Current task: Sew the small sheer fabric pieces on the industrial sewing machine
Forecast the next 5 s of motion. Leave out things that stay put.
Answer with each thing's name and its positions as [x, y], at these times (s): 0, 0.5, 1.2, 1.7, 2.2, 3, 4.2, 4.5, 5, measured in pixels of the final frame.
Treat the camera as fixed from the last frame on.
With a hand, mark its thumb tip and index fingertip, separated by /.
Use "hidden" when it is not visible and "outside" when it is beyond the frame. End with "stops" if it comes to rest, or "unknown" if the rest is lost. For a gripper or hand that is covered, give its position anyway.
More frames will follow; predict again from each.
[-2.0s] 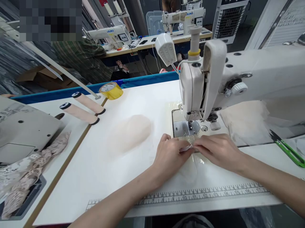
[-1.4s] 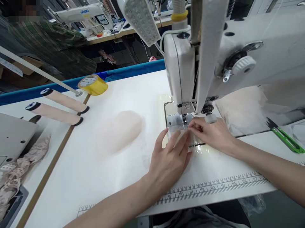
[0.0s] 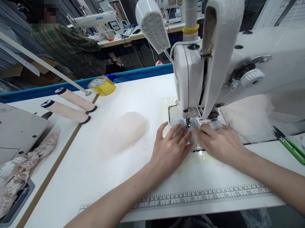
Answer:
left hand: [191, 142]/[193, 133] [191, 145]/[193, 136] [189, 133]/[190, 135] [188, 142]/[192, 138] [187, 149]/[195, 141] [185, 140]/[192, 133] [185, 140]/[191, 134] [186, 139]/[192, 133] [188, 142]/[190, 131]
right hand: [205, 134]/[199, 133] [204, 134]/[193, 131] [198, 127]/[196, 128] [199, 135]/[196, 137] [201, 136]/[197, 139] [203, 130]/[194, 129] [206, 133]/[193, 131] stops

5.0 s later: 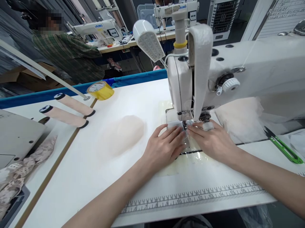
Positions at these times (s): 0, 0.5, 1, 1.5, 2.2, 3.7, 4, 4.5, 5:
sheer pale pink fabric piece: [185, 131] [182, 137] [184, 137] [186, 134] [185, 133] [186, 132] [185, 132] [185, 131] [184, 129]
left hand: [184, 143]/[187, 133] [173, 136]/[180, 133] [175, 137]/[186, 133] [177, 142]/[187, 135] [177, 142]/[187, 135] [177, 138]/[186, 132] [177, 139]/[185, 132] [177, 136]/[183, 127] [176, 134]/[180, 125]
right hand: [201, 134]/[190, 131] [196, 140]/[185, 140] [190, 139]/[190, 138] [196, 132]/[189, 128] [199, 133]/[189, 130] [205, 135]/[190, 133] [206, 136]/[190, 137] [206, 136]/[189, 134] [203, 132]/[192, 129]

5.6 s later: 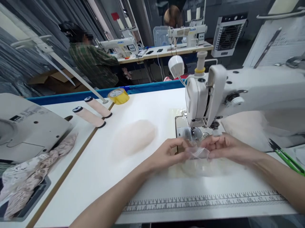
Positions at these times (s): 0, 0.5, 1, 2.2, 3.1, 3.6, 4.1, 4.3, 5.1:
sheer pale pink fabric piece: [197, 154] [189, 160] [178, 177] [137, 133] hidden hidden hidden hidden hidden
sheer pale pink fabric piece: hidden hidden hidden hidden [244, 126] [246, 130] [237, 180] [222, 183] [197, 164]
left hand: [192, 155]/[189, 157] [190, 166]/[182, 168] [168, 172]/[172, 151] [128, 126]/[131, 119] [171, 163]/[180, 156] [250, 146]/[249, 127] [236, 169]/[223, 171] [214, 167]/[209, 177] [193, 153]/[194, 154]
right hand: [208, 159]/[198, 152] [195, 159]/[192, 162] [179, 147]/[172, 165] [149, 134]/[145, 120] [259, 135]/[248, 127] [260, 134]/[254, 134] [221, 156]/[246, 165] [208, 152]/[227, 168] [195, 158]/[208, 164]

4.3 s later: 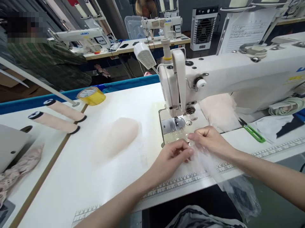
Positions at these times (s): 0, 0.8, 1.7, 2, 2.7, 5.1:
sheer pale pink fabric piece: [200, 160] [180, 149] [180, 149] [179, 150] [179, 150] [184, 144]
left hand: [194, 148]/[190, 158] [176, 140]/[177, 141] [178, 141]/[181, 142] [176, 141]/[179, 142] [176, 141]/[178, 142] unknown
right hand: [187, 136]/[205, 147] [176, 144]/[189, 147] [182, 140]/[181, 142] [184, 141]/[180, 140] [183, 141]/[179, 141] [187, 133]/[184, 136]

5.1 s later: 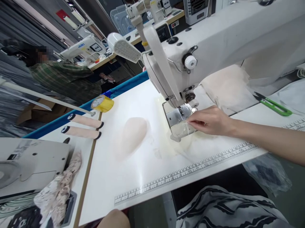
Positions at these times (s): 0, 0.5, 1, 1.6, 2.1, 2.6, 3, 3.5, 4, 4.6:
sheer pale pink fabric piece: [190, 133] [189, 132] [188, 139] [186, 143] [187, 144] [188, 147] [186, 137] [184, 129] [185, 125] [183, 122]
right hand: [191, 121]/[189, 125] [192, 120]/[189, 124] [191, 127]/[190, 131] [193, 135]/[190, 137] [195, 140]/[191, 141] [197, 144]/[193, 146] [186, 129]/[187, 132] [186, 125]/[182, 121] [193, 113]/[192, 112] [189, 118]/[188, 114]

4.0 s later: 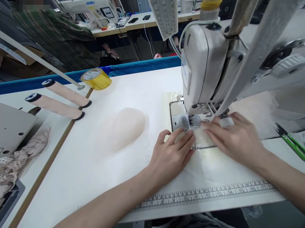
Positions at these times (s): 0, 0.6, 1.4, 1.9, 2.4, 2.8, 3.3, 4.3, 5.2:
sheer pale pink fabric piece: [195, 138] [193, 133] [194, 133] [198, 141] [199, 132] [201, 132] [197, 133] [193, 127] [192, 127]
left hand: [192, 147]/[197, 139] [195, 145]/[197, 132] [194, 142]/[196, 128] [198, 159]/[193, 149] [187, 135]/[194, 134] [197, 134]/[190, 147] [191, 154]/[199, 148] [190, 136]/[195, 128] [192, 144]/[195, 135]
right hand: [210, 128]/[207, 125] [201, 130]/[199, 125] [200, 130]/[198, 122] [213, 158]/[212, 154] [212, 131]/[204, 133] [211, 131]/[201, 130] [207, 144]/[203, 147] [204, 127]/[198, 128] [204, 133]/[197, 133]

